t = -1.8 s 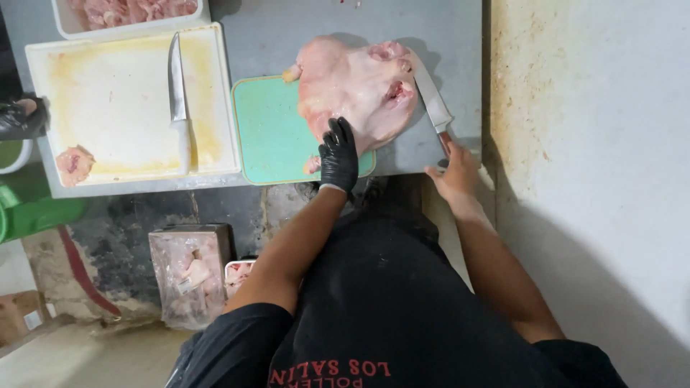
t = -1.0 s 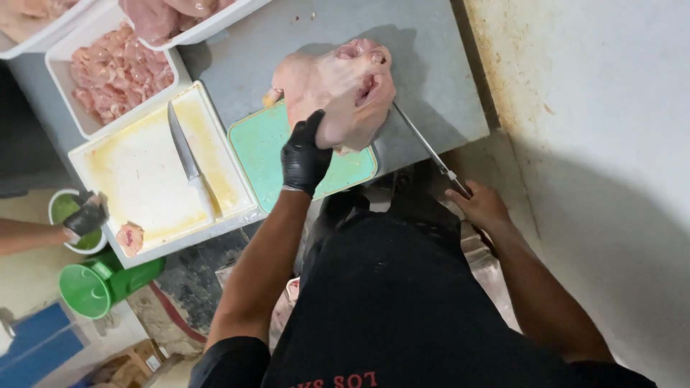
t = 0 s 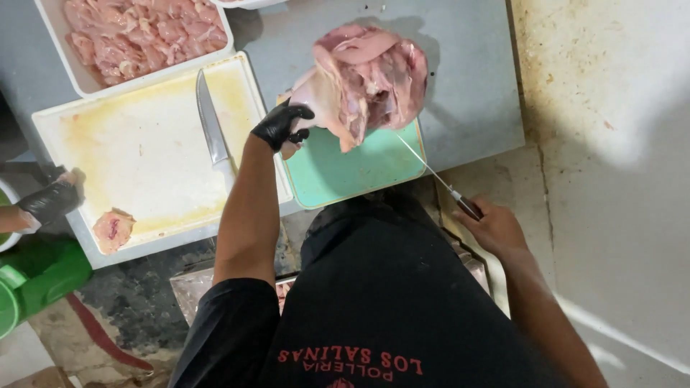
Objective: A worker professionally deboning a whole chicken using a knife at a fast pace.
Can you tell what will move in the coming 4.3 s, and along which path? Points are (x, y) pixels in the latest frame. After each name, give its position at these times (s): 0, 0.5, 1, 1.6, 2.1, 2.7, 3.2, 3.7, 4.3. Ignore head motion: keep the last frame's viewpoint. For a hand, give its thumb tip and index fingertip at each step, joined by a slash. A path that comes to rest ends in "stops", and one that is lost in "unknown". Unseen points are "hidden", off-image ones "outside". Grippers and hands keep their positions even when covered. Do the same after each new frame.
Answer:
whole raw chicken: (361, 84) (368, 72) (374, 74) (384, 80) (381, 90) (378, 92) (373, 98) stops
large knife with brown handle: (433, 172) (426, 162) (425, 176) (469, 172) (450, 157) (454, 154) (450, 180) (452, 188) (430, 170)
left hand: (311, 119)/(307, 97) (359, 85)/(319, 54) (351, 96)/(321, 83) (372, 122)/(357, 110) (363, 125)/(353, 114) (355, 127)/(351, 119) (350, 130)/(351, 110) stops
right hand: (453, 212)/(465, 211) (449, 209)/(459, 211) (439, 212)/(441, 205) (479, 213)/(476, 211) (463, 182)/(468, 193) (464, 189)/(472, 203) (455, 209)/(453, 220) (458, 214)/(460, 229) (437, 213)/(438, 224)

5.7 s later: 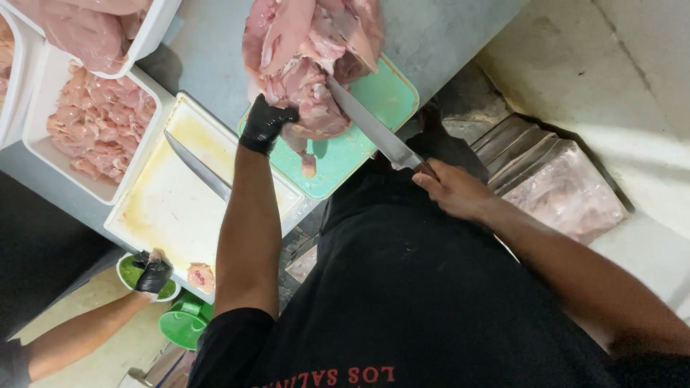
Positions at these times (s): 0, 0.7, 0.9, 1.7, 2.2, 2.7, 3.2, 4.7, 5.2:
large knife with brown handle: (379, 131) (377, 128) (384, 139) (393, 155) (391, 157) (392, 154) (387, 137) (368, 135) (375, 146)
left hand: (314, 115)/(295, 100) (313, 112)/(291, 94) (317, 113)/(292, 98) (314, 111)/(292, 96) (313, 106)/(290, 84) (310, 102)/(284, 74) (336, 101)/(273, 82) (326, 95)/(277, 79) (327, 95)/(277, 77)
right hand: (421, 172)/(426, 184) (412, 169)/(421, 170) (420, 176)/(428, 176) (427, 190)/(436, 186) (424, 192)/(436, 188) (428, 199)/(443, 192) (428, 189)/(441, 184) (398, 190)/(413, 183) (404, 196)/(418, 191)

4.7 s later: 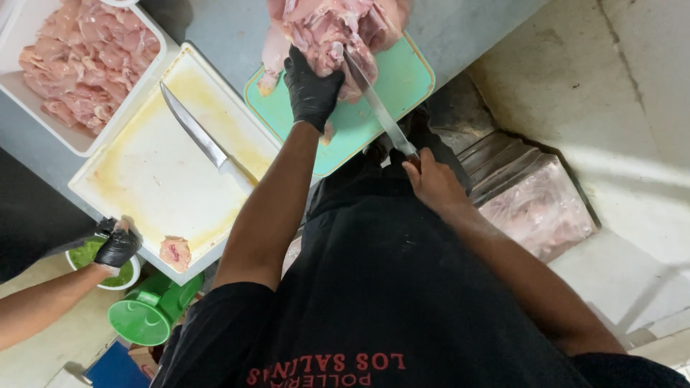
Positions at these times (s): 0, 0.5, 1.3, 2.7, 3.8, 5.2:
whole raw chicken: (334, 34) (335, 41) (338, 35) (335, 33) (327, 20) (373, 2)
large knife with brown handle: (382, 112) (386, 126) (390, 134) (385, 118) (415, 107) (464, 97)
left hand: (340, 70)/(290, 48) (339, 71)/(290, 47) (337, 66)/(290, 44) (336, 66)/(290, 45) (335, 72)/(312, 40) (329, 71)/(305, 35)
right hand: (407, 169)/(419, 166) (410, 177)/(423, 175) (412, 184)/(424, 182) (408, 174)/(422, 172) (447, 160)/(460, 164) (509, 124)/(518, 128)

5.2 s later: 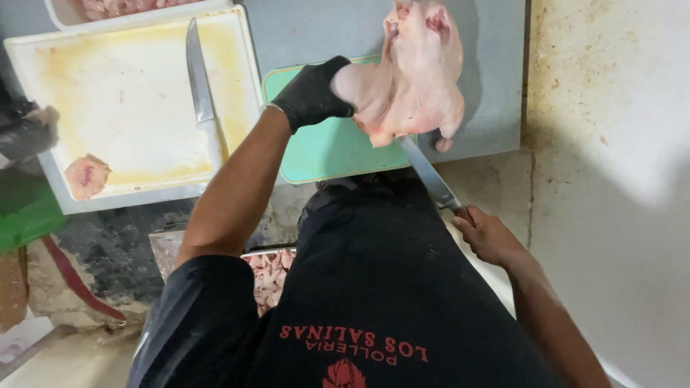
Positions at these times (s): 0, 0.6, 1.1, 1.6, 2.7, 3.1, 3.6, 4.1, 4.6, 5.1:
whole raw chicken: (410, 78) (369, 88) (363, 88) (357, 86) (354, 79) (352, 79) (348, 78) (349, 81) stops
large knife with brown handle: (431, 179) (421, 183) (445, 144) (389, 85) (357, 72) (363, 73) (359, 69) (346, 79) (349, 80) (361, 70)
left hand: (353, 102)/(348, 66) (374, 76)/(359, 85) (371, 146)/(356, 116) (324, 97)/(300, 119) (328, 100)/(317, 105) (327, 100)/(316, 105) (323, 109)/(317, 100) (324, 112)/(319, 100) (332, 114)/(324, 105) (341, 121)/(333, 109)
right hand: (453, 214)/(455, 220) (445, 218)/(453, 225) (478, 176)/(490, 186) (445, 93)/(454, 81) (404, 61)/(423, 47) (405, 71)/(424, 56) (415, 65)/(436, 47) (395, 67)/(412, 49) (383, 63)/(404, 44) (391, 53)/(417, 32)

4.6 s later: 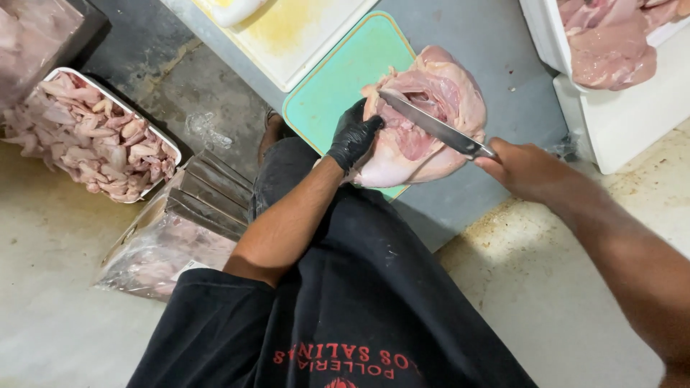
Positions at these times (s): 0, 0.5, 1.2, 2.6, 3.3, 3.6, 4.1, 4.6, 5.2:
whole raw chicken: (423, 119) (423, 121) (423, 126) (424, 123) (426, 123) (431, 126) (418, 121) (415, 106) (374, 103)
large knife with brown handle: (440, 129) (463, 142) (463, 145) (453, 145) (479, 194) (443, 229) (501, 195) (454, 219) (415, 228)
left hand: (385, 121)/(381, 101) (381, 132)/(384, 114) (382, 139)/(374, 112) (383, 147)/(370, 117) (382, 124)/(391, 104) (389, 140)/(397, 118) (396, 194)/(408, 187) (394, 124)/(400, 119) (435, 184)/(440, 162)
right hand: (480, 159)/(500, 164) (502, 169)/(528, 179) (504, 165)/(531, 176) (501, 172)/(536, 178) (494, 242)/(495, 252) (454, 272)/(448, 289) (504, 236)/(507, 250) (468, 247)/(464, 252) (422, 254)/(417, 254)

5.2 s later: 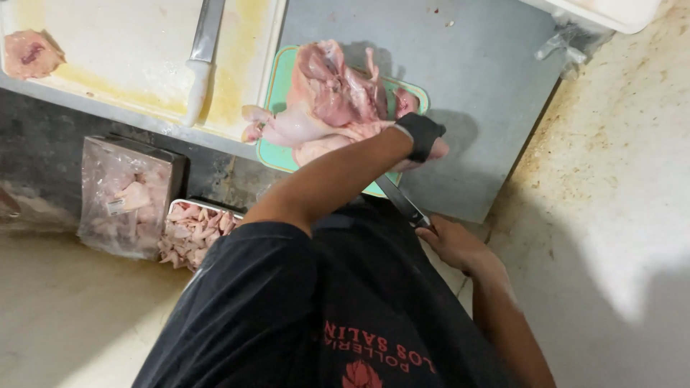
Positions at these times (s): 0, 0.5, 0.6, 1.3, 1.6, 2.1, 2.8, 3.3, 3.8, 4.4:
whole raw chicken: (343, 112) (350, 119) (351, 120) (345, 121) (348, 121) (347, 122) (354, 124) (357, 123) stops
large knife with brown handle: (401, 202) (415, 167) (406, 149) (376, 131) (379, 126) (387, 128) (390, 141) (392, 145) (388, 133) (397, 136)
left hand: (438, 151)/(438, 128) (351, 112)/(309, 70) (346, 112)/(308, 66) (334, 112)/(303, 60) (333, 113)/(299, 61) (341, 94)/(299, 77) (332, 98)/(323, 74) (329, 103)/(323, 71) (332, 106)/(327, 69) (340, 108)/(334, 80)
right hand: (412, 223)/(424, 225) (439, 211)/(455, 222) (427, 192)/(444, 200) (400, 172)/(416, 180) (405, 172)/(421, 183) (413, 174)/(427, 183) (412, 173)/(426, 176) (417, 180)/(430, 183) (420, 171)/(428, 175) (429, 166)/(437, 172)

